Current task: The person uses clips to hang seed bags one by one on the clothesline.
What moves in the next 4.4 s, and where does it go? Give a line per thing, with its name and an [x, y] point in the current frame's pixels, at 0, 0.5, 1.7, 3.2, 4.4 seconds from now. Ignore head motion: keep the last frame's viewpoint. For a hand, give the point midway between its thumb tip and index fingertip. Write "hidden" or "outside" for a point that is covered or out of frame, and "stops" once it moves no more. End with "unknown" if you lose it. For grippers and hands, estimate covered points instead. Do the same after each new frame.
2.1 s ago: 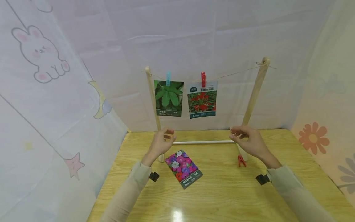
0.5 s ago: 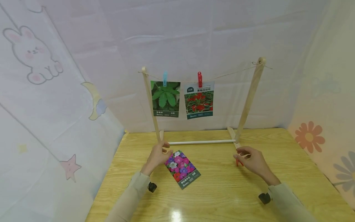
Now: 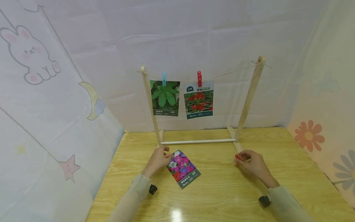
purple-flower seed packet: [182, 169] [182, 168] [184, 169] [184, 161] [189, 152]
red clothespin: [239, 158] [239, 158] [239, 160] [239, 154] [246, 144]
left hand: [175, 153] [175, 159] [175, 161] [176, 151] [182, 144]
right hand: [242, 159] [243, 163] [242, 166] [246, 156] [253, 144]

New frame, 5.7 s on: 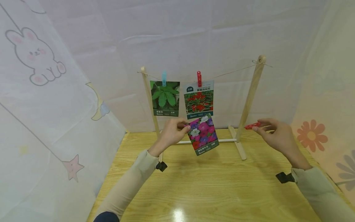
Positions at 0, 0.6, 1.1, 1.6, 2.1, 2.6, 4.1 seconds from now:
purple-flower seed packet: [203, 134] [208, 127] [211, 122] [214, 116] [220, 113] [229, 107] [235, 95]
red clothespin: [252, 126] [255, 114] [256, 107] [257, 99] [261, 90] [263, 80] [244, 64]
left hand: [195, 126] [201, 118] [203, 111] [207, 105] [214, 100] [222, 93] [231, 81]
right hand: [260, 125] [263, 114] [264, 106] [266, 96] [269, 88] [271, 75] [251, 56]

